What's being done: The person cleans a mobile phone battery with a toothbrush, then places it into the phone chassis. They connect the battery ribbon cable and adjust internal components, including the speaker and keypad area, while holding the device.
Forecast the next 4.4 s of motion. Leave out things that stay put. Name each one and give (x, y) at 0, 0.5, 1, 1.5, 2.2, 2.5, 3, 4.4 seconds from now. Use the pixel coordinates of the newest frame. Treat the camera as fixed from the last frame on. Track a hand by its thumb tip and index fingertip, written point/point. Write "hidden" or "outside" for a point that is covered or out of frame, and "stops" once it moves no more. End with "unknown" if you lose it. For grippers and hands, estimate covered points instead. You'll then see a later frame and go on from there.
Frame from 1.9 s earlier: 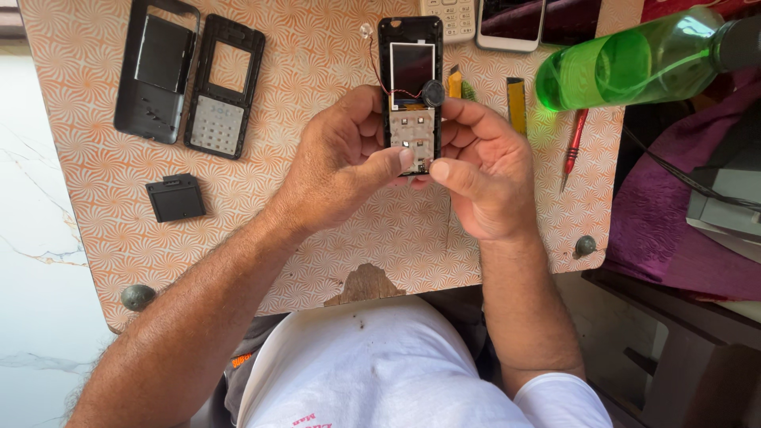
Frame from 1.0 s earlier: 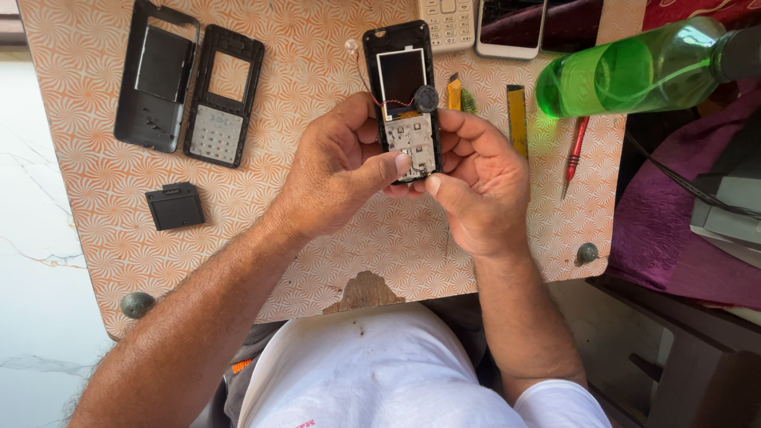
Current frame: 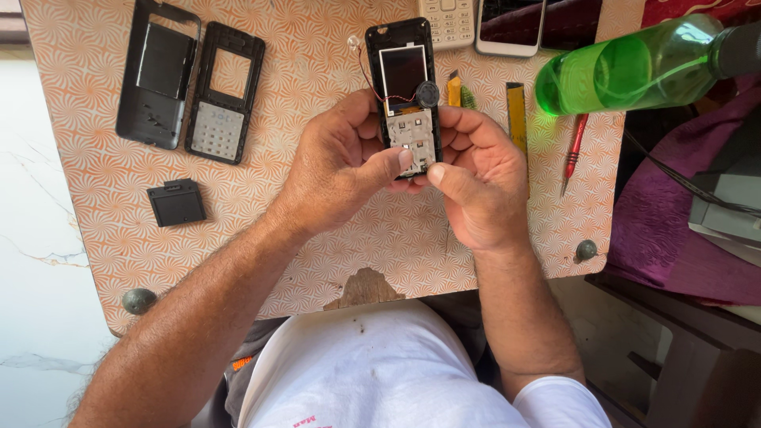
opened black keypad phone chassis: (405, 100) (405, 101) (412, 104) (417, 103) (426, 116) (426, 122) (427, 125) (411, 116)
left hand: (407, 154)/(413, 109) (399, 159)/(410, 106) (395, 162)/(401, 86) (402, 163)/(408, 95) (411, 176)/(414, 103) (409, 159)/(411, 115) (399, 163)/(393, 141) (400, 133)/(398, 137)
right hand: (437, 167)/(433, 117) (449, 175)/(432, 117) (434, 177)/(429, 120) (430, 168)/(428, 121) (429, 169)/(425, 135) (425, 167)/(423, 138) (420, 170)/(419, 141) (440, 177)/(417, 136)

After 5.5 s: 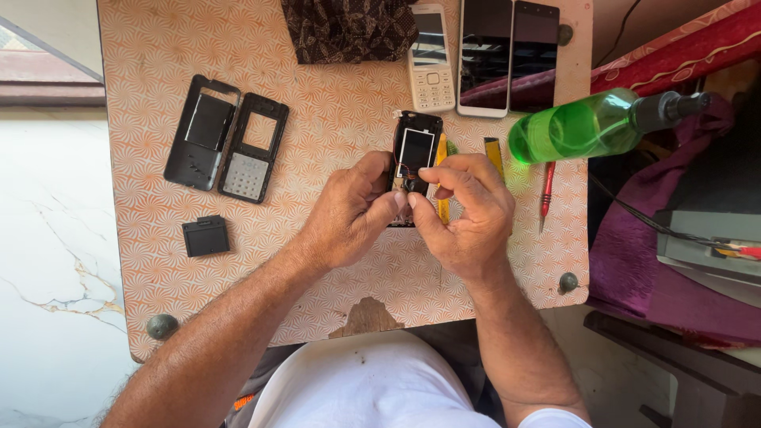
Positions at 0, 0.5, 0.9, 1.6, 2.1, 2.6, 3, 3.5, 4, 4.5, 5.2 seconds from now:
opened black keypad phone chassis: (414, 168) (412, 167) (415, 168) (419, 178) (428, 177) (419, 188) (421, 183) (419, 193) (414, 188) (417, 184) (406, 179)
left hand: (400, 191)/(401, 176) (396, 195)/(401, 181) (399, 194)/(399, 186) (402, 200)/(418, 177) (407, 200)/(428, 176) (393, 186)/(405, 201) (393, 182)/(414, 179) (397, 192)/(412, 193) (390, 179)/(404, 189) (389, 186)/(407, 179) (380, 185)/(397, 183)
right hand: (416, 195)/(425, 171) (414, 201)/(429, 173) (419, 193)/(431, 170) (440, 148)/(441, 130) (439, 196)/(477, 148) (434, 212)/(436, 174) (436, 206)/(435, 171) (476, 220)/(503, 198) (481, 265)/(508, 246) (485, 262)/(516, 242) (411, 195)/(420, 157)

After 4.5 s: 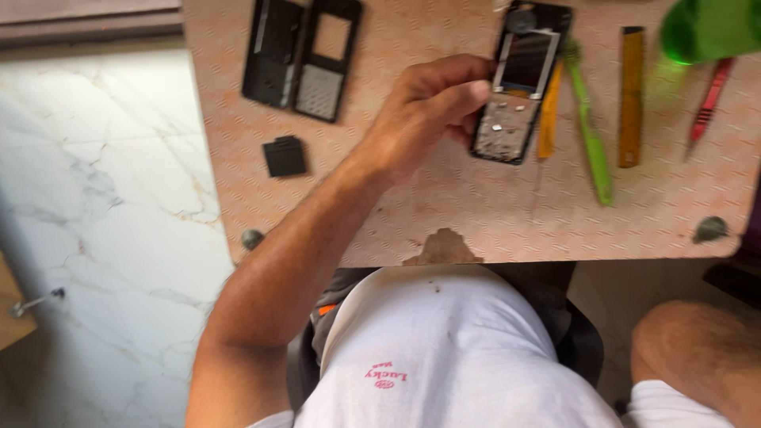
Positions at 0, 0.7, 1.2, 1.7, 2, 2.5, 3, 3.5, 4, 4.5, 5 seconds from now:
opened black keypad phone chassis: (520, 84) (506, 76) (506, 77) (501, 78) (497, 81) (505, 77) (503, 78) (502, 76) (501, 73) (486, 81) (490, 76)
left hand: (479, 87)/(507, 79) (467, 84)/(492, 84) (470, 92)/(489, 91) (470, 99)/(486, 91) (464, 104)/(485, 98) (459, 90)/(493, 82) (464, 109)/(497, 86) (454, 96)/(494, 81) (471, 97)/(493, 85) (470, 103)/(485, 77) (474, 95)/(487, 74)
right hand: (602, 198)/(658, 173) (509, 97)/(530, 42) (508, 101)/(526, 60) (503, 102)/(520, 61) (500, 99)/(515, 54) (507, 99)/(526, 56) (502, 99)/(525, 59) (501, 101)/(525, 55) (503, 98)/(523, 50) (500, 87)/(538, 25) (499, 44)/outside

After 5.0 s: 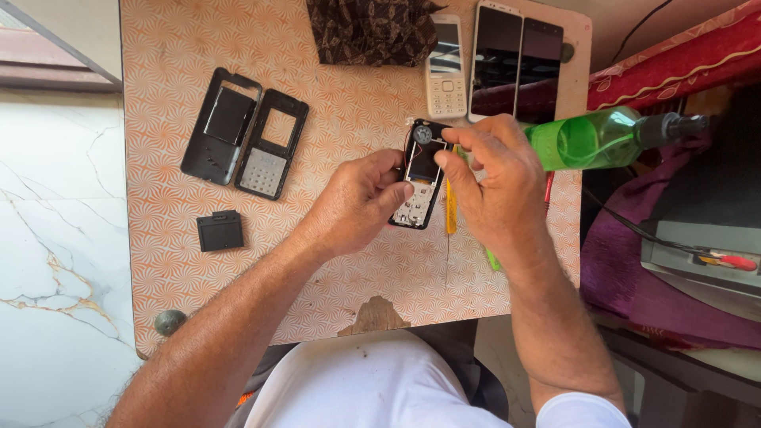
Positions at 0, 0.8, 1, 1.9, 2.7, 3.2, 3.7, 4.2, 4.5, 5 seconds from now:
left hand: (410, 188)/(417, 173) (410, 186)/(412, 178) (410, 184)/(415, 173) (406, 186)/(407, 170) (408, 185)/(410, 172) (406, 190)/(403, 179) (403, 189)/(401, 178) (387, 200)/(412, 172) (386, 203)/(415, 167) (408, 191)/(411, 167)
right hand: (435, 157)/(445, 130) (433, 143)/(436, 128) (432, 149)/(439, 126) (421, 153)/(419, 127) (434, 172)/(443, 133) (430, 169)/(436, 135) (429, 170)/(442, 146) (424, 200)/(438, 186) (417, 216)/(442, 184) (434, 186)/(457, 140)

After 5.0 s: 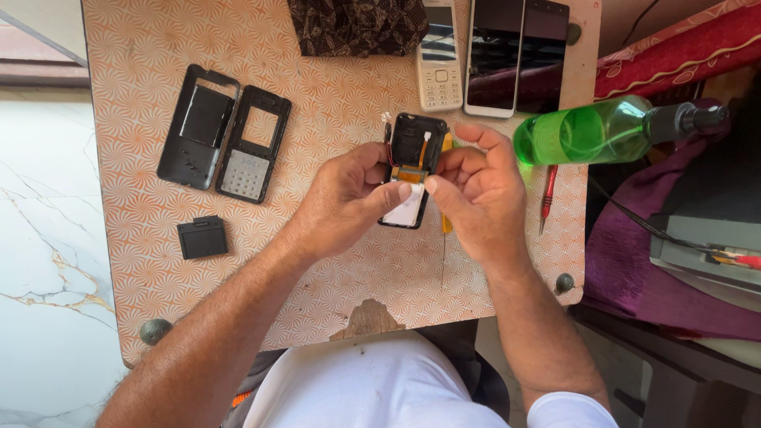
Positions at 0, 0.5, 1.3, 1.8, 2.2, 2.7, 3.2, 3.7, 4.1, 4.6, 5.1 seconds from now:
opened black keypad phone chassis: (411, 171) (416, 178) (420, 177) stops
left hand: (404, 189)/(408, 163) (406, 194)/(403, 178) (410, 193)/(399, 176) (411, 194)/(400, 177) (409, 197)/(400, 183) (410, 197)/(401, 183) (409, 197)/(398, 186) (407, 195)/(403, 179) (412, 196)/(405, 179) (410, 201)/(405, 180) (411, 192)/(407, 161)
right hand: (432, 183)/(457, 132) (453, 149)/(458, 115) (453, 150)/(452, 126) (443, 149)/(447, 123) (445, 155)/(447, 126) (442, 155)/(446, 130) (444, 157)/(445, 130) (440, 157)/(440, 136) (438, 157)/(439, 138) (442, 157)/(428, 123) (421, 160)/(426, 136)

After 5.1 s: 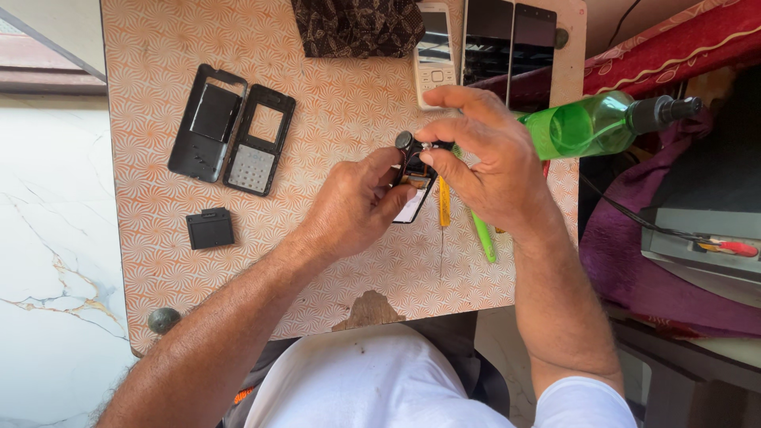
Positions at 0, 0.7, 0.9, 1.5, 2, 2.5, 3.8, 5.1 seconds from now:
left hand: (411, 191)/(406, 162) (410, 196)/(409, 163) (409, 195)/(410, 163) (412, 202)/(412, 180) (409, 201)/(403, 186) (409, 195)/(406, 168) stops
right hand: (421, 158)/(425, 135) (421, 156)/(403, 126) (419, 155)/(406, 126) (421, 164)/(406, 137) (415, 170)/(406, 142) (405, 180)/(420, 165) (424, 151)/(433, 137) (452, 149)/(449, 120)

